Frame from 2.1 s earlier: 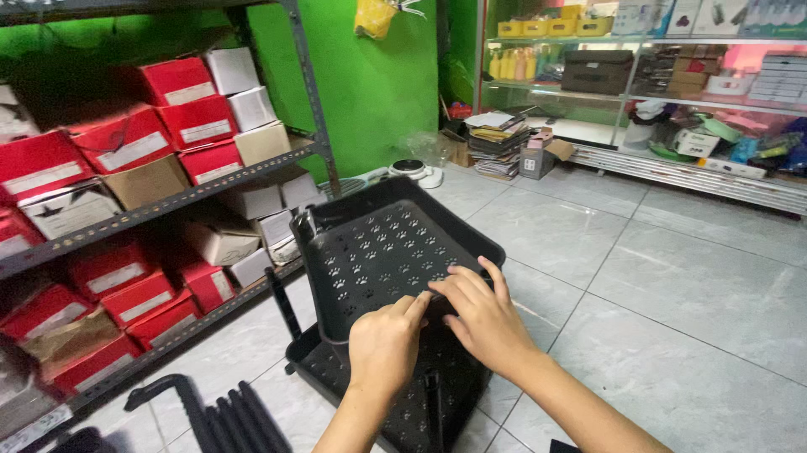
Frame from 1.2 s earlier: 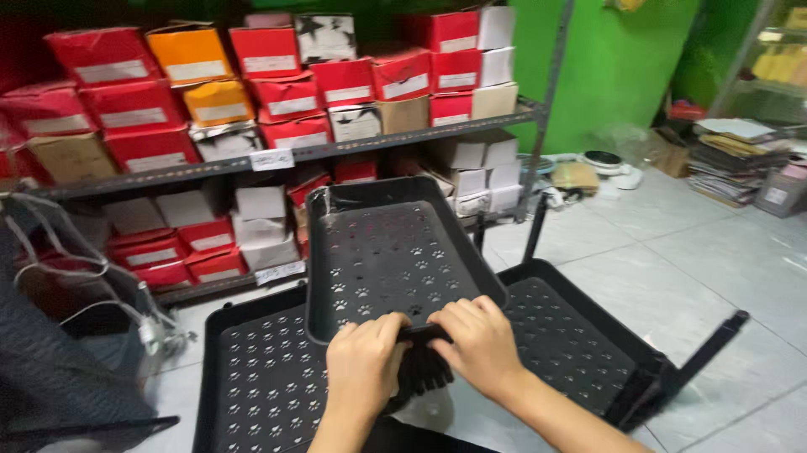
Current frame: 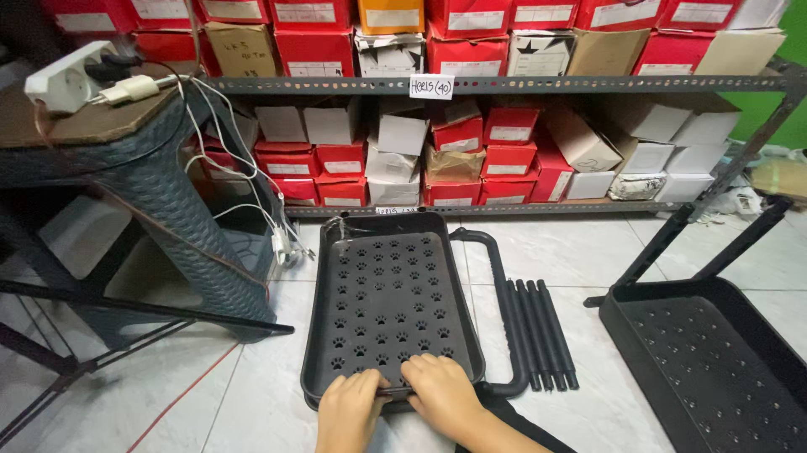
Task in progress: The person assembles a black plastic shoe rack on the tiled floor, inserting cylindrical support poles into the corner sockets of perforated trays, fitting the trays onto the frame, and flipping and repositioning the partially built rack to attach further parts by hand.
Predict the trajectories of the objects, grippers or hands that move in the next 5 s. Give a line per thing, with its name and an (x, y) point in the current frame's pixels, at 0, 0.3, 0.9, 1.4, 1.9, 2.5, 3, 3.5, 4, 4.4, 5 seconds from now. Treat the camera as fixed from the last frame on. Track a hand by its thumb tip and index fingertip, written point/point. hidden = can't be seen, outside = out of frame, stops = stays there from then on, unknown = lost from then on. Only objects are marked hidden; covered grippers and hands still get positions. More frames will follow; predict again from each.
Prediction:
black paw-print tray: (388, 306) (399, 307) (536, 307) stops
black rack base tray with upright poles: (719, 371) (719, 371) (719, 371) (719, 371) (744, 396) (720, 393) stops
left hand: (386, 398)/(379, 390) (399, 403)/(390, 371) (594, 434)/(585, 341) outside outside outside outside outside outside outside outside
right hand: (411, 401)/(410, 382) (411, 424)/(411, 380) (600, 411)/(622, 344) outside outside outside outside outside outside outside outside

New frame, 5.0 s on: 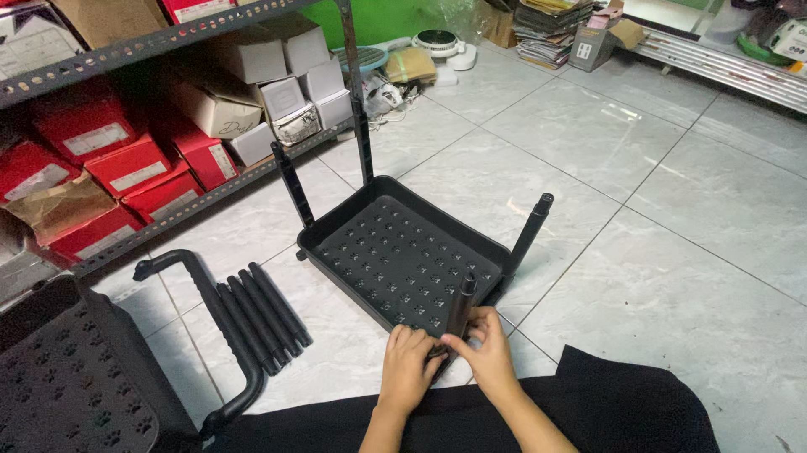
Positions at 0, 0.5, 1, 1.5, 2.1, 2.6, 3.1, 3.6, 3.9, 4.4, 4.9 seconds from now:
right hand: (445, 337)/(464, 313) (448, 346)/(452, 317) (449, 346)/(452, 320) (458, 332)/(456, 311) (451, 349)/(457, 313) (453, 345)/(449, 317) (446, 349)/(452, 314) (439, 353)/(455, 318) (442, 345)/(457, 315) (450, 347)/(454, 320) (444, 351)/(447, 324)

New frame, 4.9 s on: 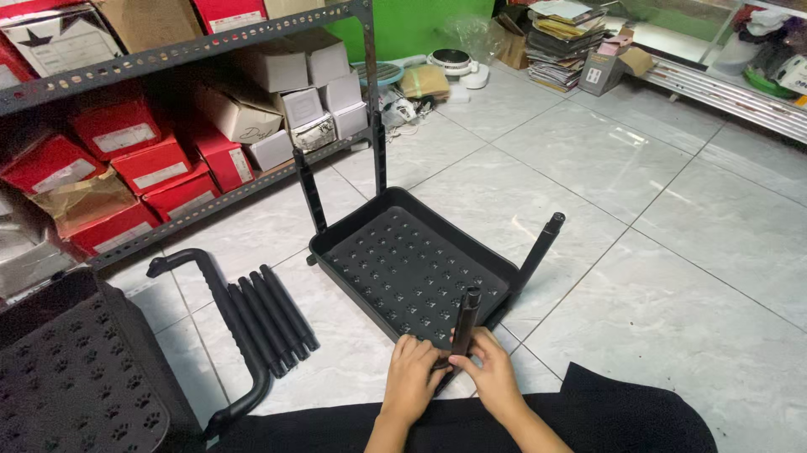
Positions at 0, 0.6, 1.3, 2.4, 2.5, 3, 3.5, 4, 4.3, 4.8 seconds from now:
black support pole: (465, 323) (465, 328) (470, 322) (354, 297) (332, 307) (302, 301) (290, 297) (294, 303) stops
left hand: (449, 369)/(443, 358) (450, 371)/(444, 360) (449, 370)/(445, 357) (341, 340)/(340, 318) (316, 336)/(312, 316) (310, 337)/(296, 313) (307, 333)/(291, 313) (354, 335)/(346, 306) (450, 359)/(446, 331) (455, 368)/(454, 340)
right hand: (450, 360)/(453, 334) (459, 358)/(457, 320) (455, 355)/(458, 330) (370, 331)/(367, 312) (344, 346)/(347, 323) (318, 330)/(321, 313) (310, 321)/(311, 301) (398, 318)/(394, 295) (466, 319)/(465, 303) (465, 342)/(468, 324)

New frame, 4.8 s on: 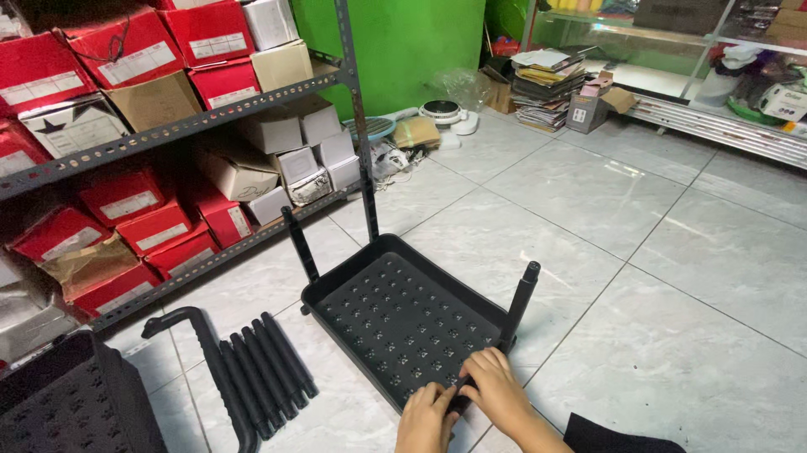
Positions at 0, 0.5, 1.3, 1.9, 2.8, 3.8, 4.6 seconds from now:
black rack base tray with upright poles: (403, 323) (436, 312) (434, 313) (422, 311) stops
black support pole: (518, 306) (518, 306) (518, 306) (489, 356) (475, 359) stops
left hand: (455, 421)/(453, 389) (414, 402)/(430, 383) (444, 392)/(453, 376) (439, 384)/(437, 374) (451, 390)/(450, 387) stops
right hand: (463, 392)/(465, 372) (439, 392)/(448, 379) (467, 396)/(459, 373) (494, 378)/(498, 354) (454, 387)/(486, 366) (453, 385)/(475, 363) (465, 401)/(463, 360)

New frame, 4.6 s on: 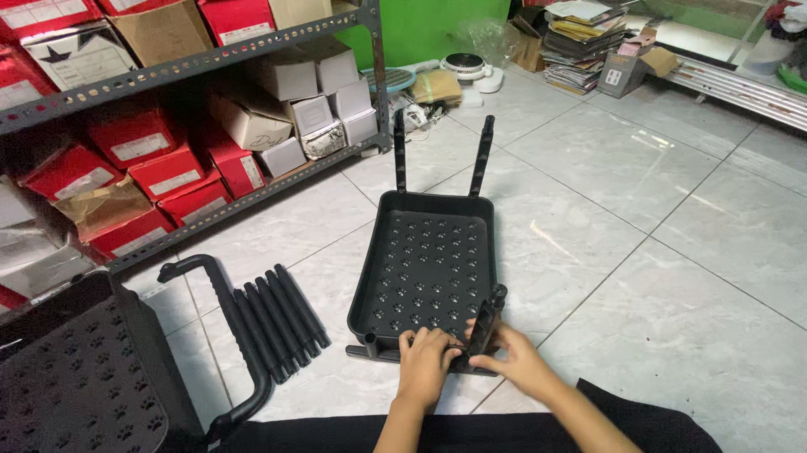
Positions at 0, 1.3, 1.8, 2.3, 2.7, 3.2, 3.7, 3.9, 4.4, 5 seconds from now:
black support pole: (484, 323) (490, 319) (485, 321) (485, 318) (478, 319) (475, 318) (475, 306) (468, 289) (345, 271) (318, 295)
left hand: (458, 351)/(458, 347) (459, 351)/(457, 346) (459, 352)/(457, 346) (457, 350)/(455, 347) (459, 350)/(457, 347) (457, 350)/(456, 345) (459, 352)/(458, 345) (439, 343)/(443, 330) (311, 325)/(310, 309) (315, 327)/(297, 302)
right hand: (472, 361)/(472, 322) (467, 350)/(479, 323) (476, 353)/(471, 326) (461, 345)/(473, 314) (468, 346)/(482, 320) (466, 350)/(481, 320) (474, 344)/(475, 314) (464, 338)/(469, 308) (344, 316)/(354, 291) (331, 324)/(335, 302)

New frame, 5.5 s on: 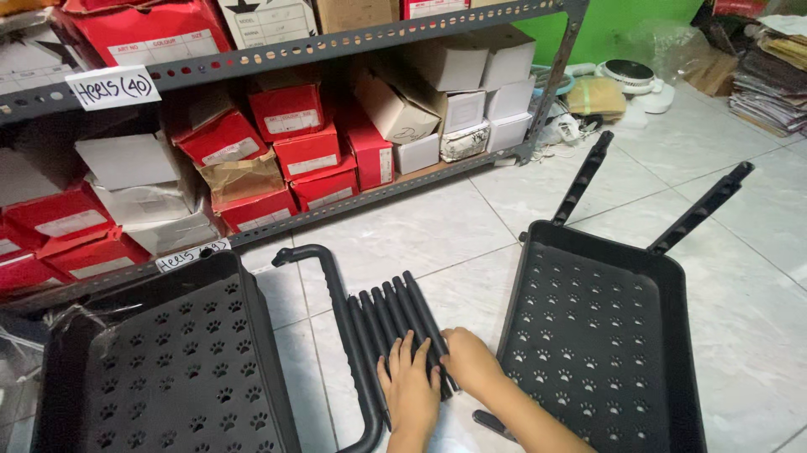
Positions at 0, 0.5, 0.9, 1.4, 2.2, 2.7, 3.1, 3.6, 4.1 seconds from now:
black rack base tray with upright poles: (595, 340) (595, 340) (576, 345) (581, 346) (596, 342) (596, 346) (611, 350) (628, 358) (605, 353)
left hand: (436, 370)/(425, 338) (497, 389)/(497, 356) outside/(614, 440) outside outside outside outside outside/(569, 439) outside/(647, 424)
right hand: (444, 357)/(443, 333) (564, 396)/(559, 374) outside/(657, 443) outside outside/(656, 445) outside/(677, 444) outside/(648, 442) (581, 447)/(603, 432) (674, 444)/(691, 431)

